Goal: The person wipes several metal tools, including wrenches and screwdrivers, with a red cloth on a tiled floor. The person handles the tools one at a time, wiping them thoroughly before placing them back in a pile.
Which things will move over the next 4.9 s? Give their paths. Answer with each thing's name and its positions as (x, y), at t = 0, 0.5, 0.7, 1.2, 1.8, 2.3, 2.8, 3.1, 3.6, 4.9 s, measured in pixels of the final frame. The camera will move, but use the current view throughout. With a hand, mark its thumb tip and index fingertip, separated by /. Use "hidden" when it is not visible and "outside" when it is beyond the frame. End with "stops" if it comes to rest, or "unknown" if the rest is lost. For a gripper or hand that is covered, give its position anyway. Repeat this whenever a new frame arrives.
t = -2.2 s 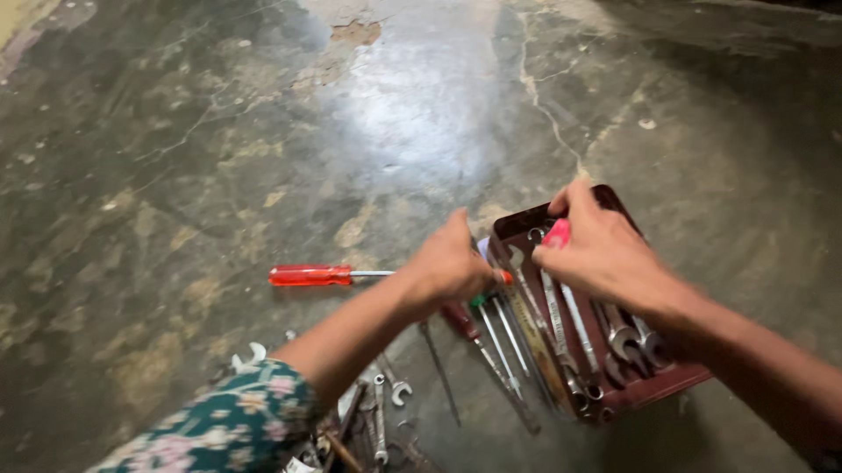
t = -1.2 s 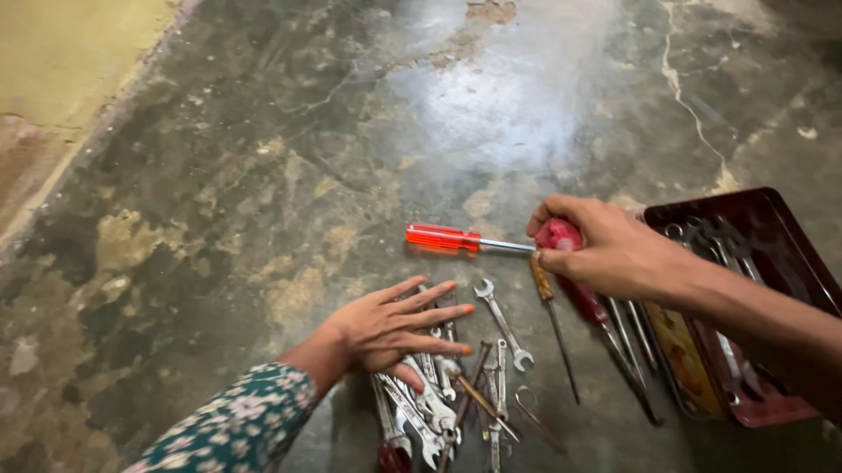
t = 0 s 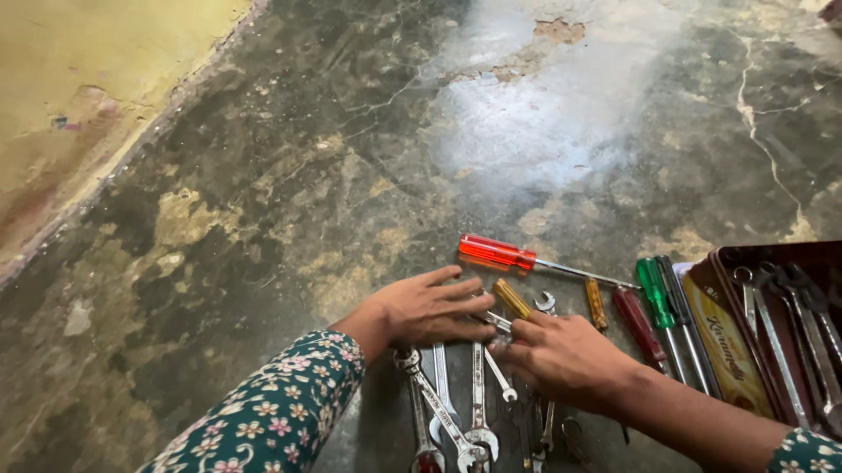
red cloth: hidden hidden hidden (612, 321) (631, 289) (615, 258) (637, 255) (688, 175) (642, 209) (651, 252)
large steel open-ended wrench: (489, 317) (510, 309) (506, 302) (509, 311) (512, 322) (546, 266) (551, 253) (562, 253) (532, 218) (582, 199)
large orange-red screwdriver: (531, 260) (530, 250) (532, 240) (536, 255) stops
yellow-handled screwdriver: (525, 311) (538, 283) (551, 277) (575, 311) stops
medium silver open-ended wrench: (524, 310) (518, 294) (534, 286) (562, 322) stops
small silver open-ended wrench: (497, 372) (489, 388) stops
slim dark steel wrench: hidden hidden hidden (507, 327) (488, 323) stops
left hand: (458, 330)/(495, 330) (467, 338)/(484, 341) (476, 344)/(494, 349) (471, 335)/(469, 333) (481, 318)/(471, 336) (519, 269)/(514, 271) (527, 240)/(512, 257) (504, 203)/(502, 257) (460, 203)/(487, 236) (573, 220)/(541, 246)
right hand: (513, 371)/(497, 345) (537, 330)/(517, 312) (557, 320)/(536, 306) (585, 278)/(585, 296) (633, 248)/(608, 259) (587, 296)/(569, 235) (612, 277)/(599, 252) (675, 172)/(676, 173) (661, 215)/(666, 198) (658, 203)/(660, 203)

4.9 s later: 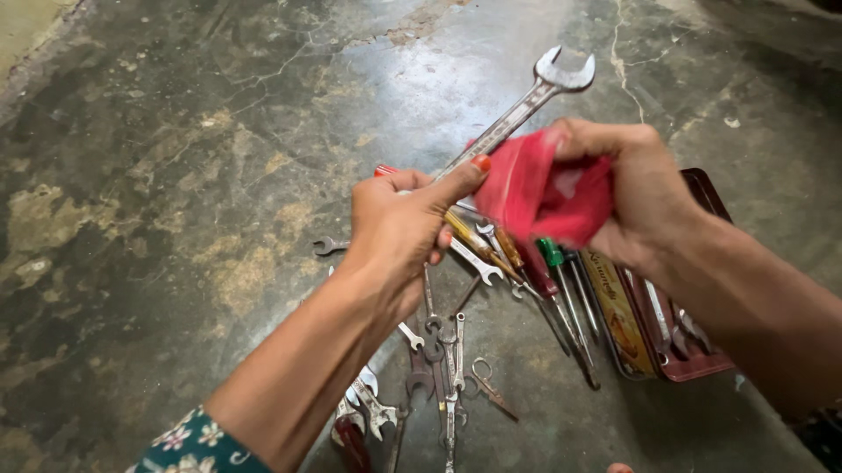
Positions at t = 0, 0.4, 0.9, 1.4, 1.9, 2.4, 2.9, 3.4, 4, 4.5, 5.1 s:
red cloth: (546, 188) (592, 137) (548, 171) (539, 186) (528, 149) (538, 127) (573, 125) (473, 165) (478, 177) (518, 131) (515, 135)
large steel open-ended wrench: (484, 143) (472, 148) (461, 181) (440, 180) (444, 174) (461, 185) (444, 139) (473, 142) (481, 157) (482, 151) (484, 158)
left hand: (478, 165)/(452, 195) (432, 132)/(419, 202) (434, 149)/(401, 215) (414, 147)/(383, 199) (409, 142)/(376, 202) (418, 169)/(392, 239) (364, 128)/(375, 224) (404, 122)/(420, 208) (430, 133)/(441, 215) (425, 133)/(436, 216) (448, 147)/(456, 206)
right hand: (548, 141)/(550, 141) (653, 67)/(625, 89) (548, 177)/(535, 147) (546, 177)/(532, 169) (514, 113)/(499, 146) (560, 111)/(559, 153) (586, 105)/(553, 82) (457, 159)/(441, 156) (466, 180)/(459, 175) (501, 124)/(498, 129) (504, 107)/(508, 116)

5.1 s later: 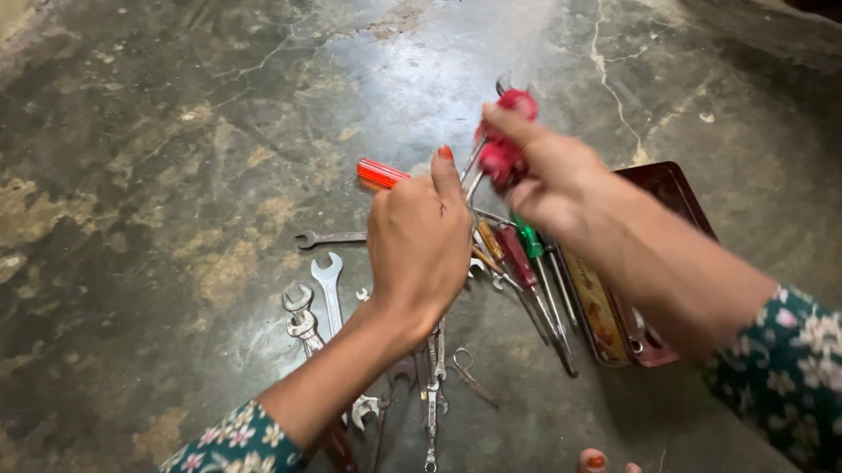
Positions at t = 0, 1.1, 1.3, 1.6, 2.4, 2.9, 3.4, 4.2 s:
red cloth: (507, 138) (478, 159) (467, 170) (535, 131) (443, 159) (467, 155) (472, 188) (484, 156)
large steel open-ended wrench: (478, 160) (471, 143) (464, 146) (486, 159) (464, 134) (473, 124) (484, 139) (476, 142)
left hand: (445, 149)/(452, 206) (425, 133)/(428, 207) (416, 131)/(422, 212) (436, 143)/(437, 229) (402, 128)/(423, 201) (423, 119)/(456, 182) (419, 129)/(438, 208) (420, 135)/(427, 221)
right hand: (496, 111)/(500, 119) (459, 144)/(463, 167) (452, 147)/(449, 162) (523, 102)/(522, 114) (461, 167)/(429, 145) (471, 133)/(491, 120) (467, 172)/(461, 170) (494, 138)/(485, 142)

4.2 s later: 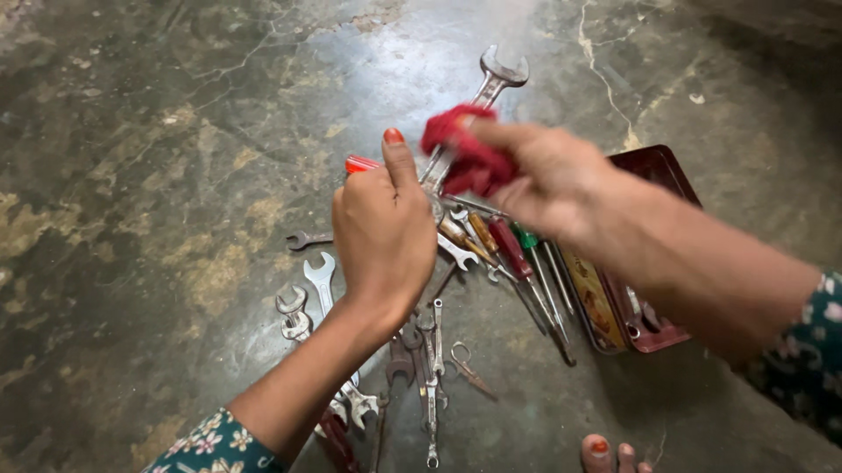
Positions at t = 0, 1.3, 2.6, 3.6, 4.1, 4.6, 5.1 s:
red cloth: (467, 148) (497, 129) (464, 184) (483, 138) (447, 200) (515, 108) (467, 155)
left hand: (397, 130)/(411, 218) (407, 134)/(416, 222) (406, 122)/(423, 206) (404, 134)/(419, 221) (390, 127)/(410, 208) (404, 130)/(421, 223) (399, 132)/(412, 217)
right hand: (476, 130)/(468, 135) (493, 102)/(486, 93) (472, 156)/(463, 163) (489, 106)/(473, 108) (455, 170)/(440, 180) (531, 76)/(521, 83) (483, 125)/(467, 132)

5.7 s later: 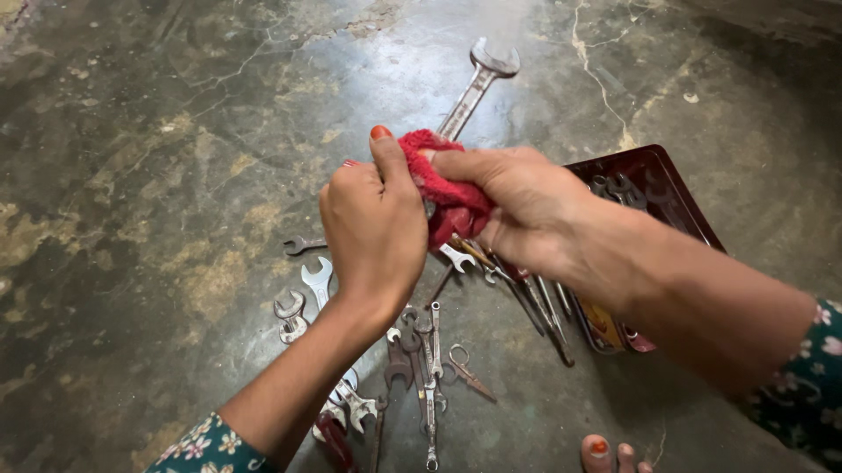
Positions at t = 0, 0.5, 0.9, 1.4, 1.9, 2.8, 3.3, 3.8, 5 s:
red cloth: (445, 184) (490, 101) (446, 186) (480, 136) (501, 125) (499, 153) (496, 119) (439, 185) (504, 120)
large steel open-ended wrench: (451, 126) (453, 126) (450, 126) (459, 129) (468, 140) (486, 133) (464, 135) (447, 126) (465, 139)
left hand: (386, 123)/(405, 208) (383, 122)/(400, 215) (381, 124)/(400, 214) (386, 124)/(410, 217) (407, 127)/(424, 220) (416, 127)/(426, 219) (400, 118)/(413, 213) (378, 121)/(399, 203) (415, 136)/(411, 211)
right hand: (434, 155)/(422, 158) (497, 62)/(488, 62) (436, 154)/(422, 158) (486, 106)/(478, 109) (505, 91)/(496, 89) (508, 118)/(490, 122) (491, 76)/(481, 70) (437, 153)/(421, 157) (525, 94)/(505, 103)

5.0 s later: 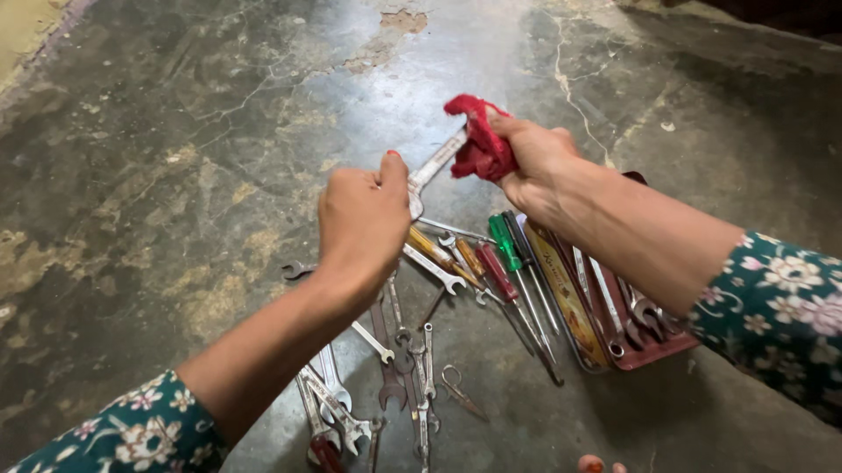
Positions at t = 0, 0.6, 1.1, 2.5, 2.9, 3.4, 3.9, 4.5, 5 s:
red cloth: (480, 138) (479, 141) (488, 139) (439, 177) (465, 182) (470, 194) (476, 200) (454, 178) (445, 197)
large steel open-ended wrench: (443, 155) (400, 172) (426, 176) (405, 213) (419, 239) (409, 233) (406, 232) (401, 226) (405, 242)
left hand: (395, 152)/(393, 219) (357, 156)/(328, 224) (373, 160)/(355, 226) (401, 225)/(412, 238) (422, 230)/(421, 248) (410, 233)/(403, 264) (403, 239)/(398, 264) (396, 237)/(393, 255) (406, 233)/(393, 272)
right hand: (498, 115)/(482, 123) (471, 133)/(467, 117) (483, 131)/(476, 142) (428, 152)/(445, 110) (454, 152)/(457, 184) (440, 175)/(465, 197) (450, 192)/(461, 193) (441, 150)/(440, 171) (416, 182)/(452, 194)

